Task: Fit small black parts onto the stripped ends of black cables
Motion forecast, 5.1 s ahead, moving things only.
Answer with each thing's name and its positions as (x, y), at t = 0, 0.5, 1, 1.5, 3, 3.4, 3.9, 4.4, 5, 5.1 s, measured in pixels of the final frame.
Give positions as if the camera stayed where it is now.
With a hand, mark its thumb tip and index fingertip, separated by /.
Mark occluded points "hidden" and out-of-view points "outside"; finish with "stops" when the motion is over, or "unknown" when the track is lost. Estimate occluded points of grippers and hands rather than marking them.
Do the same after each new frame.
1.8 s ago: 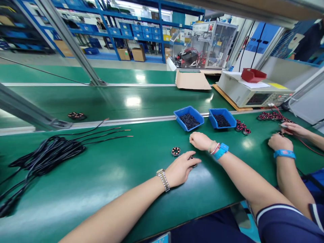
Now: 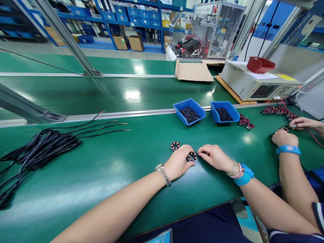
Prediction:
round copper-wound coil: (175, 146) (175, 146) (152, 115) hidden (73, 102) stops
round copper-wound coil: (192, 157) (192, 158) (155, 115) hidden (81, 105) stops
round red and black coil: hidden hidden hidden (245, 125) (182, 165) stops
left hand: (195, 165)/(195, 154) (195, 164)/(196, 156) (158, 119)/(155, 115) unknown
right hand: (200, 154)/(197, 156) (199, 157)/(194, 159) (253, 123)/(250, 122) (243, 128)/(242, 124) (226, 110)/(226, 113) (230, 108)/(228, 109) (191, 156)/(191, 157) (189, 156)/(189, 157) (188, 161)/(186, 164) (187, 163)/(184, 166)

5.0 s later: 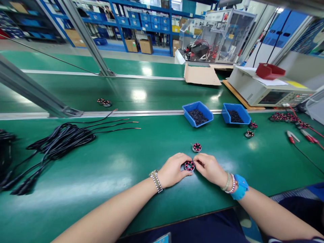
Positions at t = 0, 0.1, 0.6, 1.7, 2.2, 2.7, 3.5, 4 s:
round red and black coil: (189, 165) (189, 167) (197, 183) stops
round red and black coil: (197, 147) (197, 147) (197, 147) (192, 158) stops
left hand: (193, 175)/(193, 164) (193, 176)/(193, 164) (195, 158)/(198, 151) (194, 166)/(192, 162) (194, 165)/(192, 162) (195, 166)/(192, 162) (192, 164)/(194, 155) (192, 167)/(195, 158)
right hand: (196, 162)/(194, 165) (196, 164)/(192, 167) (234, 117)/(231, 117) (201, 151)/(201, 152) (199, 151)/(199, 152) (199, 150)/(200, 151) (198, 154)/(197, 158) (201, 155)/(195, 156)

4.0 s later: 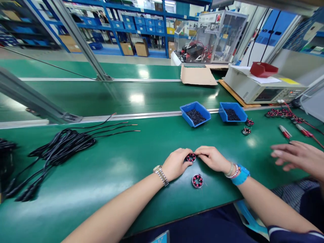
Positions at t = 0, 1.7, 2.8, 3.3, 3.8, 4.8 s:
round red and black coil: (190, 158) (130, 104) stops
bundled black cable: hidden (71, 169) (28, 208) hidden hidden (34, 202)
left hand: (192, 166)/(194, 157) (78, 172)/(81, 164) (112, 167)/(124, 161) (101, 167)/(113, 162) (101, 163)/(113, 157) (119, 148)/(118, 151)
right hand: (200, 155)/(194, 156) (201, 152)/(199, 148) unknown

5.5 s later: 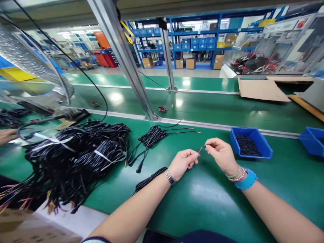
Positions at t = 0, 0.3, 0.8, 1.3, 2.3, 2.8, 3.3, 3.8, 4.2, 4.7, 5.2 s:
bundled black cable: (151, 180) (151, 179) (151, 180) (149, 180) (149, 180) (149, 180) (148, 180) (147, 181) (143, 181) (144, 179) (145, 186)
small black sleeve: (205, 145) (204, 146) (204, 147) (204, 146) (197, 149) (198, 153) (196, 152) hidden hidden hidden hidden
left hand: (199, 154)/(199, 157) (199, 155)/(199, 158) (199, 154)/(199, 157) (196, 151)/(194, 154) (197, 153)/(195, 155) (199, 156)/(196, 157) (198, 156)/(194, 156) (198, 155)/(194, 157) (192, 150)/(190, 153) (192, 152)/(199, 151) (205, 172)/(207, 180)
right hand: (206, 146)/(206, 145) (205, 147)/(205, 146) (205, 148)/(205, 147) (205, 145)/(205, 145) (204, 148)/(206, 149) (201, 154)/(202, 154) (205, 146)/(206, 146) (201, 148)/(203, 146) (195, 138)/(193, 131) (198, 151)/(197, 154) (235, 144)/(231, 144)

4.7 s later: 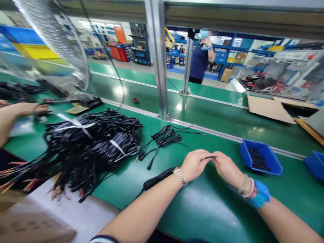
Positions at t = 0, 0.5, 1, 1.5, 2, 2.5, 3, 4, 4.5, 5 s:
bundled black cable: (158, 178) (167, 184) (160, 186) (159, 186) (158, 186) (161, 184) (162, 184) stops
small black sleeve: hidden hidden hidden hidden (255, 151) (225, 149) (216, 158) (215, 155) (217, 157) (218, 157)
left hand: (211, 158)/(217, 158) (226, 180)/(226, 188) (216, 160)/(214, 166) (217, 162)/(214, 169) (217, 163)/(214, 167) (217, 163)/(211, 164) (216, 162)/(211, 164) (214, 159)/(213, 164) (217, 160)/(218, 166) (217, 162)/(217, 168)
right hand: (213, 158)/(210, 161) (251, 156)/(245, 156) (254, 160)/(252, 162) (252, 159)/(251, 161) (257, 151)/(258, 153) (224, 152)/(223, 152) (218, 156)/(218, 157) (218, 159)/(217, 160) (225, 153)/(222, 154) (227, 153)/(222, 152)

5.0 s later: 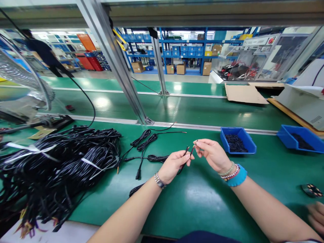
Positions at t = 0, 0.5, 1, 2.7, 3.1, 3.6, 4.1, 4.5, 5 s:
bundled black cable: (139, 188) (139, 187) (138, 189) (171, 113) stops
bundled black cable: (157, 159) (157, 159) (156, 159) (173, 110) stops
bundled black cable: (147, 142) (147, 142) (147, 142) (148, 158) (143, 173) (146, 179) (144, 181) (139, 181) (139, 181)
bundled black cable: (141, 138) (141, 138) (141, 138) (146, 153) (145, 158) stops
small black sleeve: hidden hidden hidden hidden hidden hidden (234, 135) (196, 153) (191, 156)
left hand: (191, 154)/(194, 160) (190, 153)/(191, 159) (191, 154)/(191, 162) (149, 165)/(154, 156) (185, 172)/(190, 164) (196, 165)/(198, 165) (195, 160)/(195, 163) (187, 154)/(189, 154) (186, 153)/(185, 155)
right hand: (197, 144)/(194, 144) (192, 152)/(192, 157) (192, 151)/(191, 151) (201, 106)/(200, 106) (226, 127)/(225, 131) (233, 143)/(232, 143) (232, 137)/(234, 138) (198, 153)/(199, 154) (192, 156)/(193, 157)

